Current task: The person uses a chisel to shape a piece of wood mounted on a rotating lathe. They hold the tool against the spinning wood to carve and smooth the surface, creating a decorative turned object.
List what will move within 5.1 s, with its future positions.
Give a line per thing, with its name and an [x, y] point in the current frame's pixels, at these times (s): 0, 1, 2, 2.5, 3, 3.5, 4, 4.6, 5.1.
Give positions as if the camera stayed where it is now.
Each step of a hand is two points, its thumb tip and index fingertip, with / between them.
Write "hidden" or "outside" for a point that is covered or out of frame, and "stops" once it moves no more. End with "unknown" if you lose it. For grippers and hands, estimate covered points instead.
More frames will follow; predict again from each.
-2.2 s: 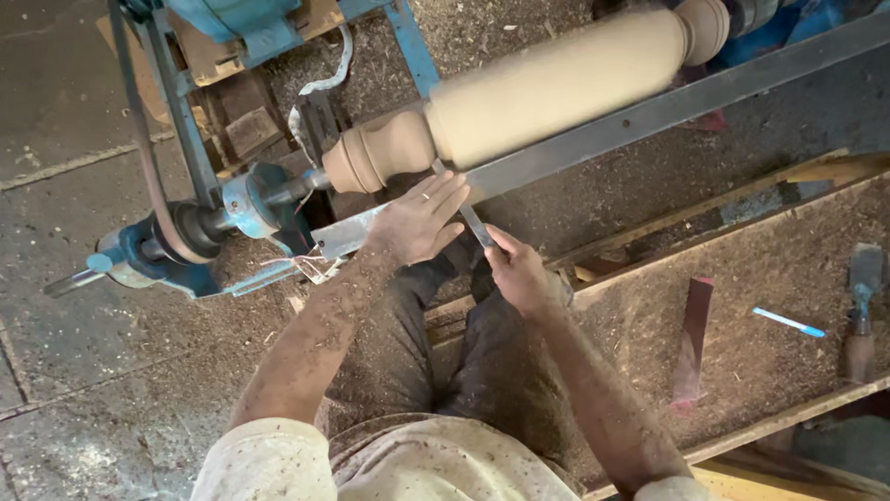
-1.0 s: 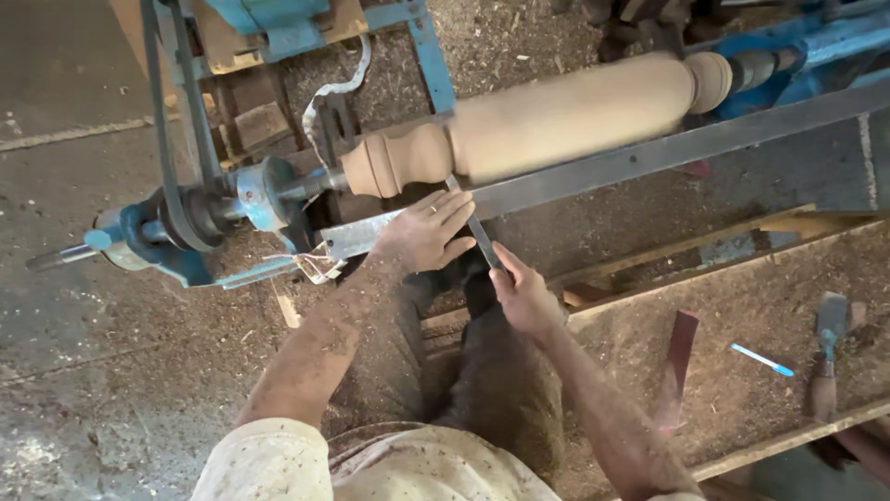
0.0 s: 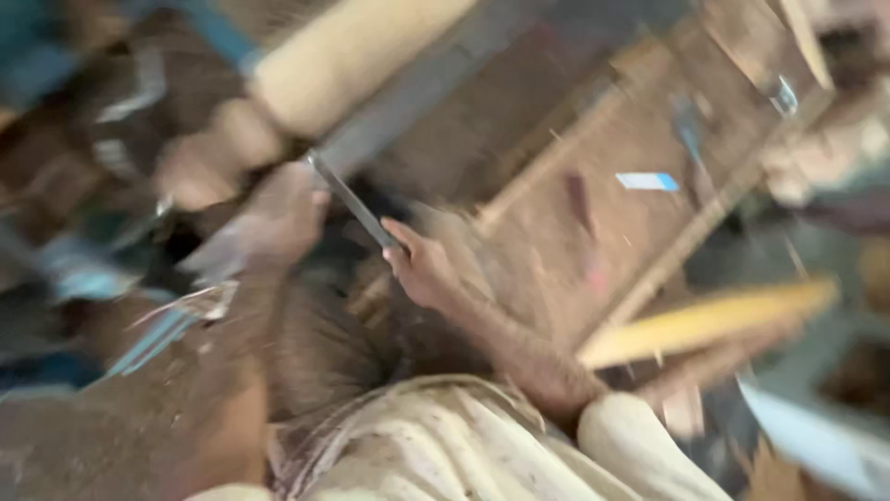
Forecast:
narrow flat steel chisel: [362, 212] [502, 278] stops
wide blue chisel with wooden handle: [691, 146] [694, 155] [371, 200] [368, 178] [352, 191] [341, 211] [327, 224] [314, 239] [294, 256]
left hand: [319, 194]/[297, 169] [236, 352]/[214, 344] [346, 236]/[346, 198] [347, 230]/[347, 184] [346, 219]/[337, 182] [347, 213]/[326, 180] [343, 203]/[322, 174] [333, 192]/[317, 172] [322, 186]/[311, 174]
right hand: [392, 250]/[392, 218] [658, 162]/[682, 153] [422, 235]/[411, 214] [428, 215]/[409, 179] [415, 245]/[397, 199] [393, 265]/[387, 219] [369, 280]/[372, 229] [343, 292]/[357, 236] [319, 294]/[344, 242]

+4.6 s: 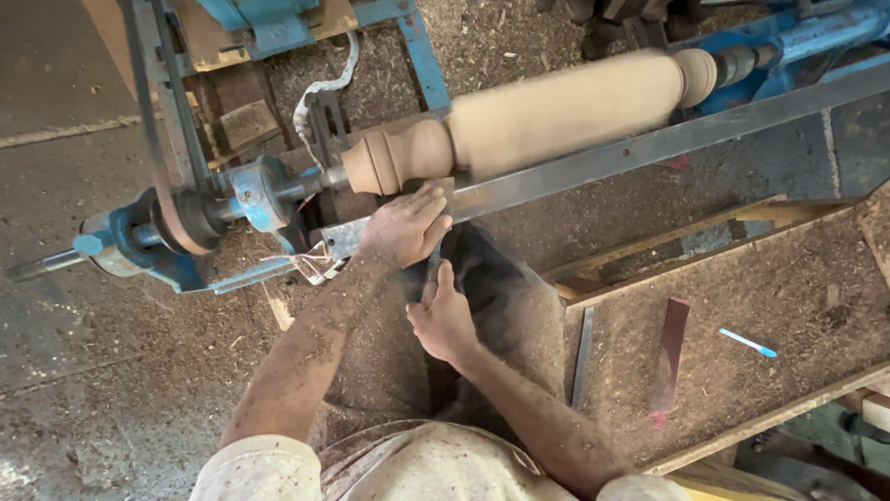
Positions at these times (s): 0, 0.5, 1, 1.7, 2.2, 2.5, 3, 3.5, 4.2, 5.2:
wide blue chisel with wooden handle: [435, 256] [415, 263] [434, 255] [456, 247] [479, 242] [490, 233] [497, 229] [483, 239] [456, 252] [423, 261]
left hand: [451, 219]/[445, 196] [444, 210]/[439, 195] [444, 218]/[442, 192] [430, 258]/[447, 213] [433, 262]/[456, 215] [437, 261]/[461, 211] [443, 259]/[465, 209] [452, 251]/[459, 203] [449, 242]/[447, 200] [454, 224]/[443, 189]
right hand: [410, 307]/[443, 263] [390, 298]/[431, 264] [414, 306]/[433, 261] [452, 302]/[456, 256] [488, 296]/[478, 247] [506, 284]/[492, 237] [520, 278]/[504, 229] [491, 295]/[487, 240] [448, 305]/[461, 255] [400, 302]/[436, 256]

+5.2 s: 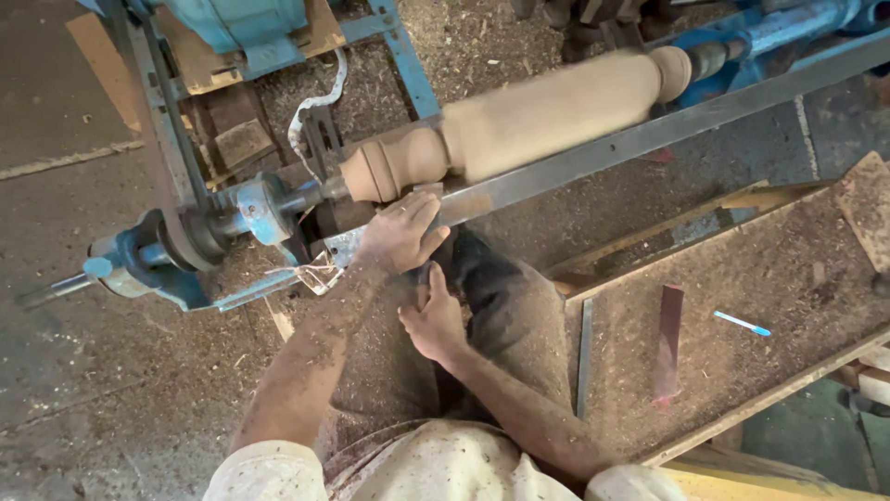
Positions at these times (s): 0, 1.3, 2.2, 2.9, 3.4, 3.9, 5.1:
wide blue chisel with wooden handle: [424, 264] [639, 375] stops
long dark round-nosed chisel: hidden hidden [521, 301] [461, 269] [466, 265] stops
left hand: [451, 228]/[438, 194] [357, 225]/[342, 189] [407, 269]/[406, 241] [446, 236]/[466, 206] [453, 229]/[456, 206] [450, 224]/[451, 204] [443, 232]/[458, 203]
right hand: [403, 308]/[435, 261] [542, 389]/[561, 383] [523, 352]/[516, 341] [467, 310]/[470, 282] [478, 304]/[476, 276] [487, 301]/[483, 270] [477, 299]/[474, 270]

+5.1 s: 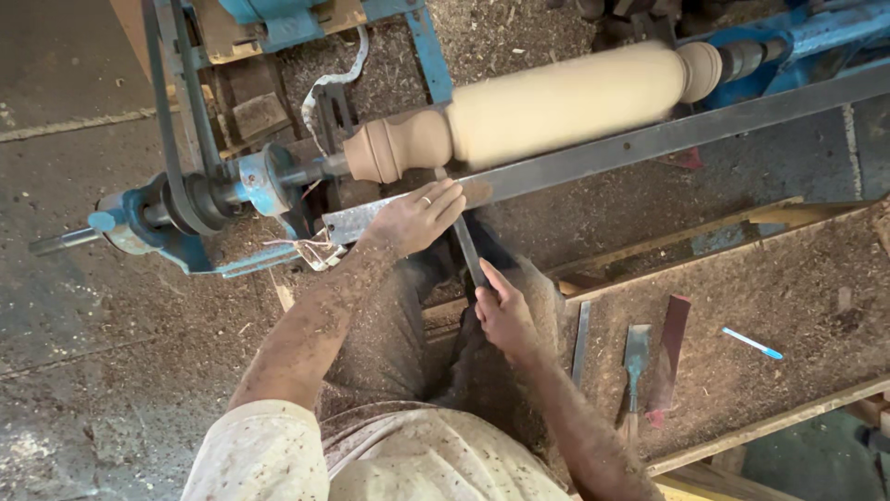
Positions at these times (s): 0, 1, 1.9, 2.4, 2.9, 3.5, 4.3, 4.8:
right hand: [477, 291]/[477, 262] [461, 292]/[465, 265] [478, 291]/[478, 262] [467, 292]/[468, 264] [459, 291]/[461, 265] [451, 290]/[460, 262] [477, 289]/[475, 261] [490, 288]/[487, 260]

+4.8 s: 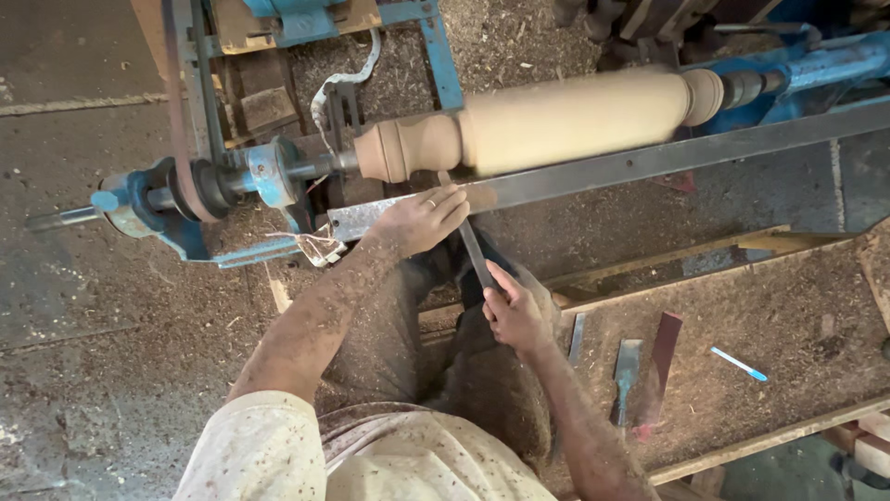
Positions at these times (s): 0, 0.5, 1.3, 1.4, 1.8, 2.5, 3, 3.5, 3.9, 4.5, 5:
long dark round-nosed chisel: [474, 252] [479, 249] [461, 254] [463, 254] [468, 254] [450, 256] [463, 253] [466, 247] [451, 253] [462, 251] [467, 248]
left hand: [455, 223]/[470, 198] [455, 219]/[467, 194] [454, 225]/[472, 199] [456, 223]/[471, 199] [455, 221]/[467, 196] [446, 227]/[462, 201] [450, 222]/[463, 197] [446, 215]/[454, 191] [452, 216]/[457, 197] [451, 214]/[459, 192] [450, 209]/[455, 187]
right hand: [486, 295]/[484, 267] [495, 289]/[492, 259] [461, 297]/[467, 268] [465, 298]/[470, 269] [477, 294]/[478, 267] [448, 301]/[456, 270] [470, 292]/[471, 262] [479, 284]/[477, 256] [450, 291]/[457, 263] [468, 287]/[469, 258] [473, 283]/[476, 252]

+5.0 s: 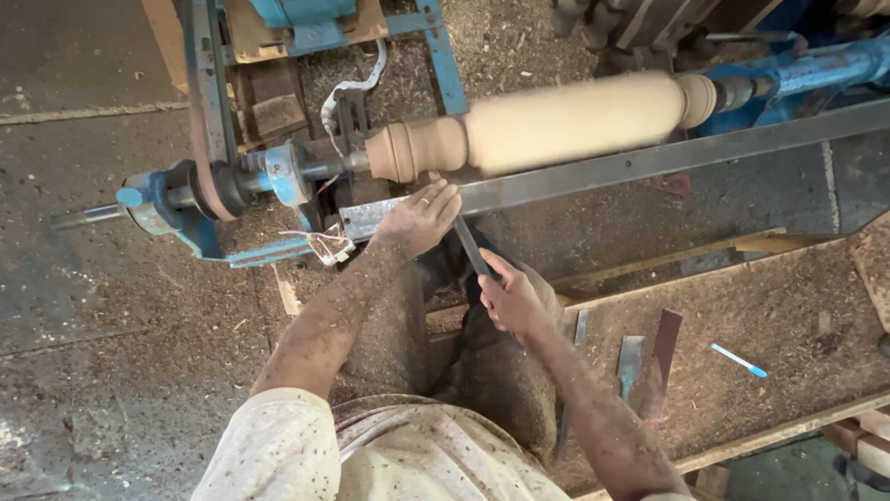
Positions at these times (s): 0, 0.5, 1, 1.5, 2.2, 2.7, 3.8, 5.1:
long dark round-nosed chisel: [471, 248] [478, 244] [455, 254] [461, 254] [464, 251] [470, 248] [467, 254] [439, 262]
left hand: [455, 209]/[460, 188] [459, 215]/[456, 186] [460, 219]/[466, 198] [452, 219]/[465, 199] [458, 214]/[459, 195] [451, 211]/[455, 191] [450, 234]/[453, 204] [426, 226]/[440, 199]
right hand: [478, 282]/[479, 252] [492, 271]/[484, 244] [453, 293]/[461, 267] [464, 292]/[466, 267] [472, 289]/[472, 263] [481, 283]/[477, 256] [485, 291]/[482, 262] [444, 299]/[446, 272]

